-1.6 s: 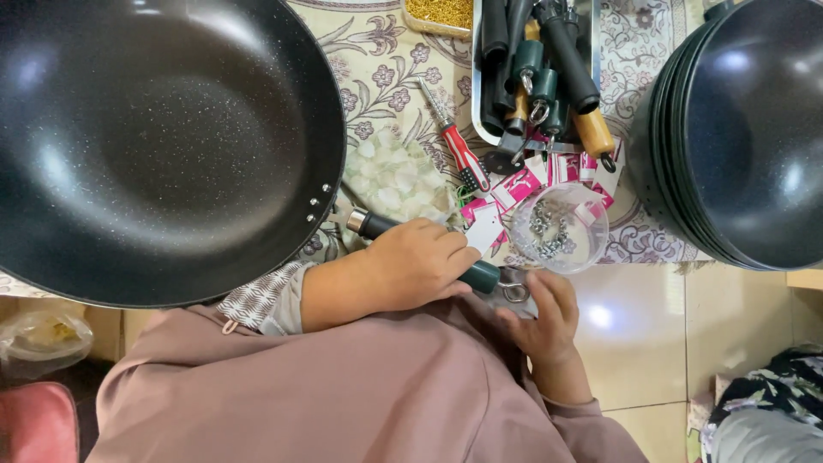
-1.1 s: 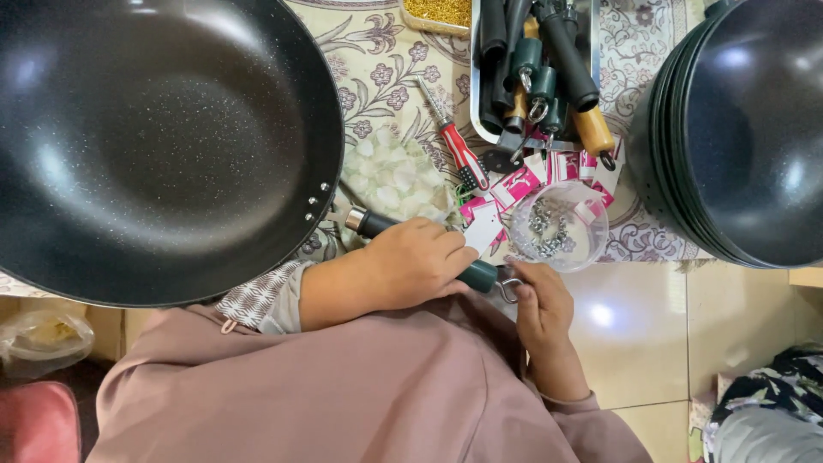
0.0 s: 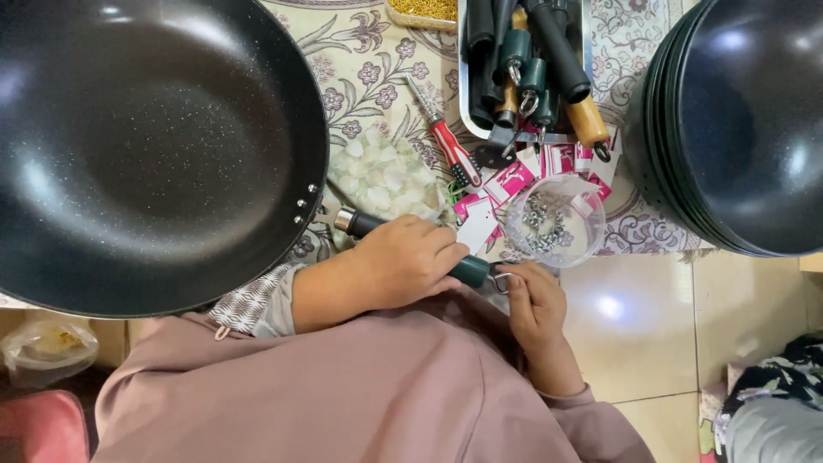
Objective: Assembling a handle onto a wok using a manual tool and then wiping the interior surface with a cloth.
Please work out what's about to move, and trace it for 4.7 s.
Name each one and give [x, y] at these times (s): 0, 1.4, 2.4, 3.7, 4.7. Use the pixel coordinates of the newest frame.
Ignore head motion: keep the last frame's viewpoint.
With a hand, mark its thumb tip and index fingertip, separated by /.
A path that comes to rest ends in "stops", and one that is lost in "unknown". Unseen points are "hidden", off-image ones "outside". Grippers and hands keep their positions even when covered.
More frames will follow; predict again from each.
right hand: [510, 276]/[495, 266] [488, 298]/[517, 266] [499, 289]/[502, 281] [492, 298]/[503, 274] [467, 286]/[467, 269]

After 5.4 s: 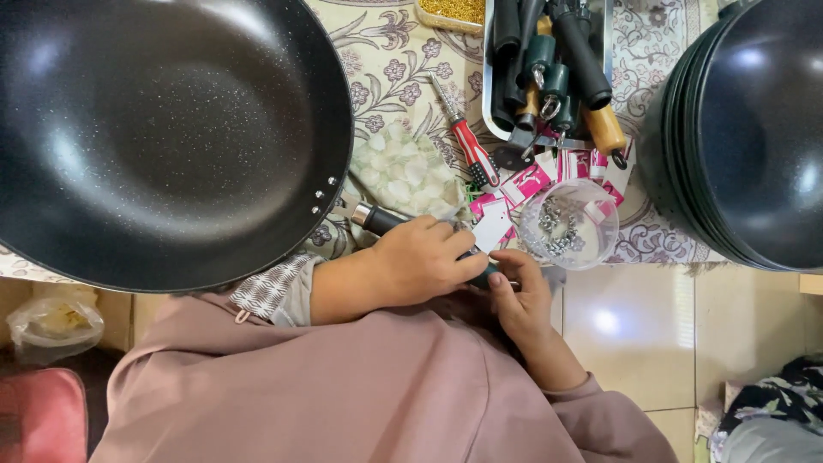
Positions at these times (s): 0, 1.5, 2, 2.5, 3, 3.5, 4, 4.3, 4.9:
right hand: [497, 275]/[494, 254] [497, 299]/[518, 275] [514, 275]/[502, 298] [508, 301]/[511, 266] [526, 272]/[496, 274] [506, 296]/[504, 275] [491, 303]/[511, 276] [508, 282]/[501, 275] [495, 292]/[501, 277]

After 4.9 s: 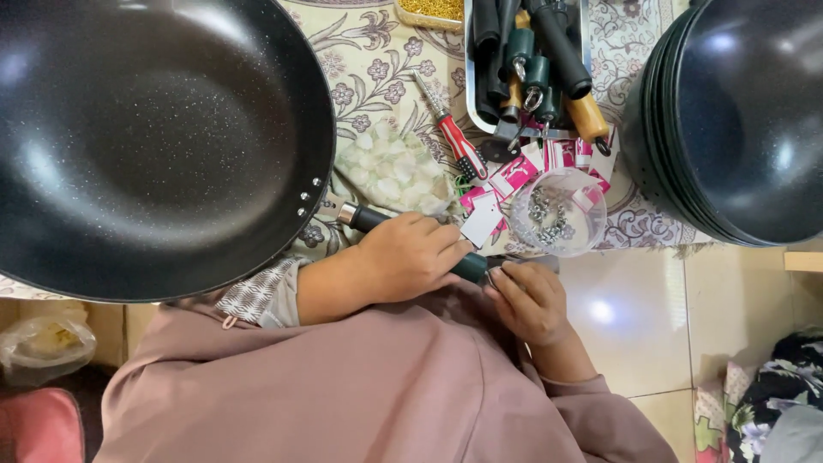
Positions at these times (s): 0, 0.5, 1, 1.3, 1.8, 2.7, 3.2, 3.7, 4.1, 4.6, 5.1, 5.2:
dark green wok handle: [414, 242] [416, 243] [416, 244] [416, 243] [415, 243] [416, 243] [415, 242] [416, 242] [418, 241] [415, 232] stops
metal hanging loop screw: [491, 278] [501, 281] [497, 280] [497, 282] [492, 279] [495, 278] [495, 276] [497, 280] [498, 278] [498, 267] [493, 258] [493, 259]
left hand: [464, 277]/[467, 239] [469, 280]/[468, 240] [467, 279]/[469, 242] [466, 278]/[468, 242] [464, 276]/[464, 240] [467, 278]/[466, 241] [465, 276]/[465, 240] [468, 277]/[466, 241] [470, 276]/[469, 239] [467, 267]/[467, 229] [470, 260]/[468, 220] [469, 261]/[467, 221]
right hand: [487, 285]/[492, 270] [503, 282]/[498, 248] [495, 281]/[494, 270] [503, 264]/[488, 273] [489, 284]/[490, 272] [498, 271]/[492, 275] [486, 286]/[492, 271] [507, 265]/[490, 266] [490, 279]/[493, 267] [485, 276]/[506, 249] [489, 265]/[495, 249] [492, 265]/[493, 249]

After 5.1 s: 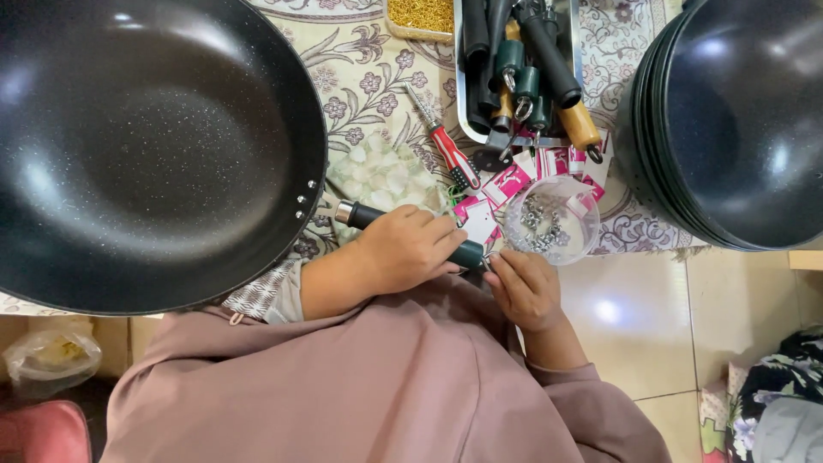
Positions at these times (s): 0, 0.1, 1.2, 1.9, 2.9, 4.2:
metal hanging loop screw: [489, 262] [489, 263] [491, 256] [494, 245] stops
left hand: [465, 266]/[462, 227] [465, 267]/[462, 228] [466, 259]/[464, 222] [468, 249]/[461, 214] [469, 252]/[463, 214] [466, 258]/[463, 219]
right hand: [485, 270]/[490, 253] [489, 269]/[489, 253] [491, 253]/[489, 244] [482, 250]/[493, 232] [485, 254]/[497, 240] [494, 250]/[495, 235]

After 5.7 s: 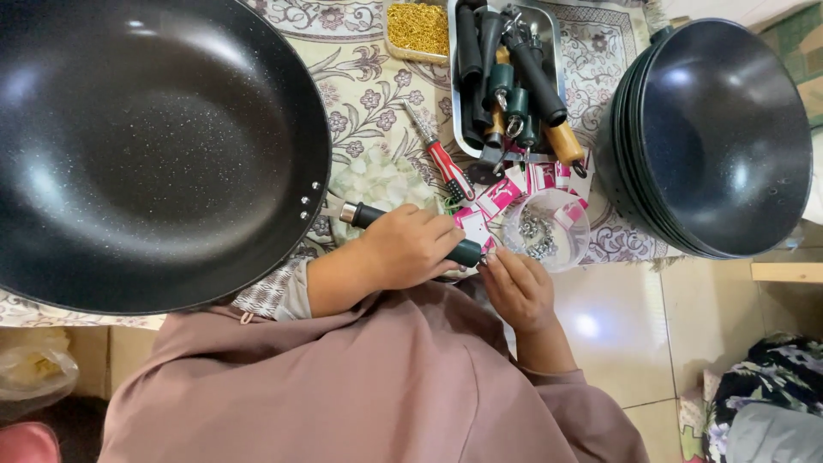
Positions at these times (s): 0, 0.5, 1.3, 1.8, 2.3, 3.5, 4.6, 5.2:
right hand: [481, 262]/[486, 254] [478, 265]/[482, 251] [472, 275]/[487, 259] [484, 261]/[486, 257] [487, 258]/[482, 259] [487, 258]/[478, 261] [487, 261]/[476, 271] [474, 268]/[477, 256]

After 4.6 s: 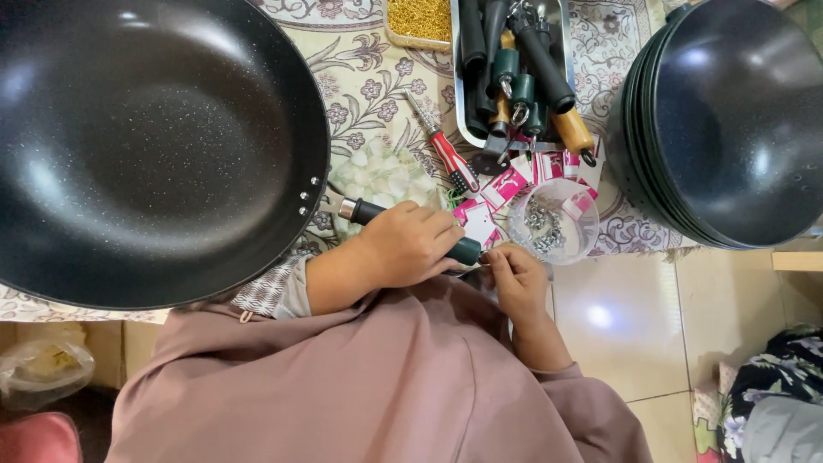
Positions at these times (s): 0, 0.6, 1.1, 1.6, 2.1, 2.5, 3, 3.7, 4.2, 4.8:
right hand: [491, 254]/[480, 264] [478, 261]/[480, 249] [483, 258]/[482, 242] [479, 264]/[483, 248] [486, 252]/[479, 266] [478, 260]/[480, 252] [482, 257]/[475, 255] [480, 256]/[476, 249] [475, 259]/[487, 244] [481, 256]/[483, 241]

